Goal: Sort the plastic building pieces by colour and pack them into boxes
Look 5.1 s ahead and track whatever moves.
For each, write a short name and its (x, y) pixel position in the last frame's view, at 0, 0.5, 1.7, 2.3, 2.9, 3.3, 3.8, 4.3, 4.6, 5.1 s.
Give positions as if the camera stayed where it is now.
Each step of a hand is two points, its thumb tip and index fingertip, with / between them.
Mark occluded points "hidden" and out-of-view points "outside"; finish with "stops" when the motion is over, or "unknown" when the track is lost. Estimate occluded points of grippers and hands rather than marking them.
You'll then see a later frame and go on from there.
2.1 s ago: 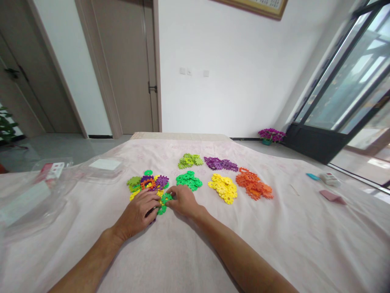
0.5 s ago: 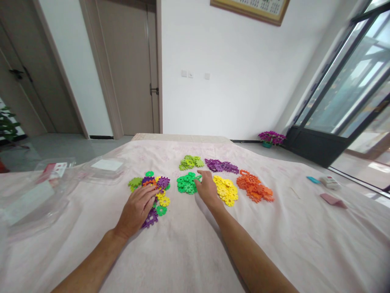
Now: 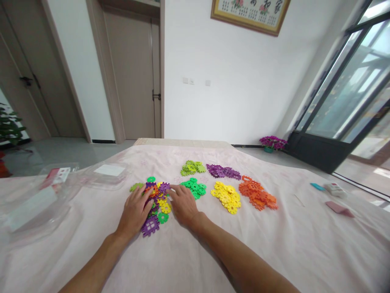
purple toothed building piece: (164, 188) (167, 191) (166, 197) (209, 169) hidden hidden hidden hidden hidden hidden
yellow flower disc: hidden hidden hidden hidden (164, 201) (164, 201) (163, 204) (186, 189) (216, 183) hidden
left hand: (151, 200)/(153, 189) (151, 200)/(153, 193) (145, 202)/(148, 197) (146, 200)/(148, 193) (144, 184)/(145, 180) (151, 188)/(154, 184) (132, 200)/(136, 197) (130, 198)/(133, 195) (132, 199)/(136, 196) (132, 200)/(137, 195)
right hand: (172, 201)/(166, 191) (167, 200)/(165, 199) (166, 200)/(167, 198) (210, 176)/(212, 170) (172, 206)/(169, 205) (170, 204)/(169, 203) (168, 208)/(168, 207) (191, 189)/(187, 186) (222, 180)/(217, 177) (182, 197)/(177, 193)

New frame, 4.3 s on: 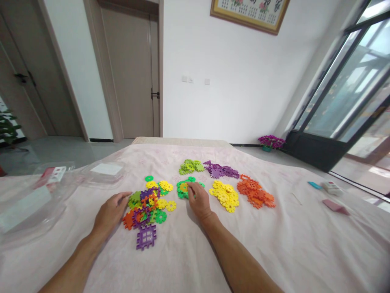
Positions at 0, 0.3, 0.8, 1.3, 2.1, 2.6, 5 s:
yellow flower disc: (184, 188) (214, 182) hidden hidden hidden hidden hidden
left hand: (127, 197)/(131, 194) (130, 198)/(133, 195) (130, 200)/(134, 194) (130, 200)/(134, 194) (130, 200)/(134, 194) (147, 206)/(149, 191) (143, 199)/(145, 194)
right hand: (189, 188)/(185, 185) (221, 179)/(215, 176) (180, 196)/(175, 193) (163, 208)/(162, 209) (224, 179)/(220, 176) (165, 205)/(161, 195) (248, 181)/(250, 177)

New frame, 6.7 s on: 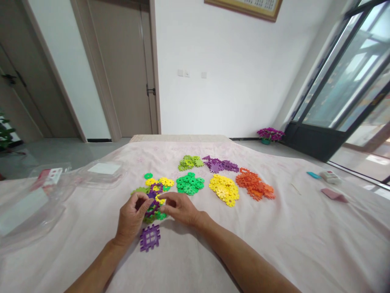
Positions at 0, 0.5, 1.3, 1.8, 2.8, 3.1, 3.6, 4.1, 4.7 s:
purple open frame piece: (154, 204) (201, 167) hidden hidden hidden hidden hidden hidden hidden
yellow flower disc: (171, 202) (171, 202) (171, 202) (171, 200) (189, 181) (215, 180) hidden hidden hidden
dark purple solid square piece: hidden (151, 199) (151, 199) (151, 199) (160, 203) (158, 206) (158, 206) (165, 196) (231, 168)
left hand: (152, 199)/(147, 202) (135, 193)/(135, 188) (136, 195)/(138, 191) (148, 201)/(151, 195) (157, 207)/(160, 204) (154, 203)/(157, 203) (139, 196)/(142, 191) (142, 199)/(145, 192) (142, 198)/(143, 190)
right hand: (160, 209)/(158, 201) (202, 170)/(203, 173) (176, 196)/(174, 192) (170, 208)/(171, 198) (192, 181)/(189, 178) (218, 173)/(216, 169) (164, 207)/(163, 199) (167, 200)/(167, 202) (198, 177)/(199, 172)

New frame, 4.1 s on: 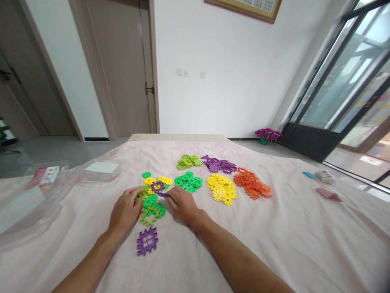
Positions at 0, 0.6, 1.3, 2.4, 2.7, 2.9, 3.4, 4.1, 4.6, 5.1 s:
dark purple solid square piece: (164, 195) (229, 168) stops
lime green solid square piece: (141, 193) (142, 193) (140, 190) (190, 160) hidden hidden hidden hidden hidden hidden
lime green open frame piece: hidden hidden (135, 197) (150, 198) (152, 198) (156, 202) (182, 168) (188, 166) hidden hidden
small purple square frame: (158, 186) (158, 186) (158, 186) (158, 186) (158, 186) (158, 186) (158, 186) (164, 192) (167, 195) (207, 166)
left hand: (141, 197)/(143, 191) (141, 197)/(141, 189) (143, 195)/(137, 184) (152, 201)/(152, 185) (154, 203)/(153, 186) (157, 207)/(159, 189) (144, 196)/(147, 186) (158, 207)/(163, 200) (158, 211)/(163, 208) (154, 205)/(157, 201)
right hand: (166, 199)/(166, 201) (197, 176)/(198, 172) (172, 197)/(167, 194) (186, 176)/(189, 169) (175, 186)/(173, 184) (163, 198)/(159, 196) (179, 182)/(180, 180) (170, 198)/(165, 188) (167, 199)/(166, 193) (200, 172)/(201, 168)

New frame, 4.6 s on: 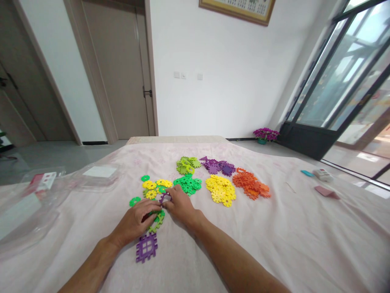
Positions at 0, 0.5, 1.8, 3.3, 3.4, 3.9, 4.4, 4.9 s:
small purple square frame: (165, 199) (204, 168) hidden hidden hidden hidden hidden hidden
purple window piece: (146, 247) (146, 247) (191, 177) (208, 169) (208, 169) hidden hidden hidden
lime green arch frame piece: (155, 222) (155, 222) (155, 222) (155, 210) (155, 210) (169, 192) (184, 174) (183, 170)
left hand: (157, 214)/(162, 211) (153, 209)/(156, 204) (145, 200)/(148, 198) (142, 204)/(148, 203) stops
right hand: (166, 202)/(164, 196) (198, 174)/(200, 170) (193, 173)/(195, 178) (156, 222)/(157, 203) (156, 222)/(157, 202) (171, 193)/(173, 179) (180, 186)/(181, 177) (181, 189)/(183, 185)

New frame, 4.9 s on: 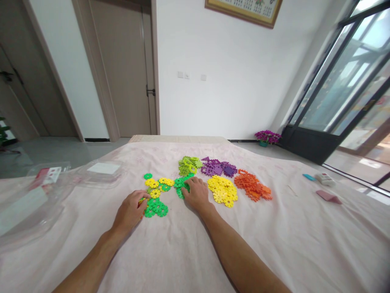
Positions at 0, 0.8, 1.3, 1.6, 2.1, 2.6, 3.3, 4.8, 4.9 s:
yellow flower disc: (169, 182) (169, 182) (169, 182) (169, 182) (168, 182) (166, 181) (198, 177) hidden hidden
green flower disc: (162, 210) (162, 210) (162, 210) (162, 210) (162, 210) (162, 210) (162, 210) (164, 204) (165, 200)
right hand: (183, 188)/(185, 184) (187, 180)/(188, 181) unknown

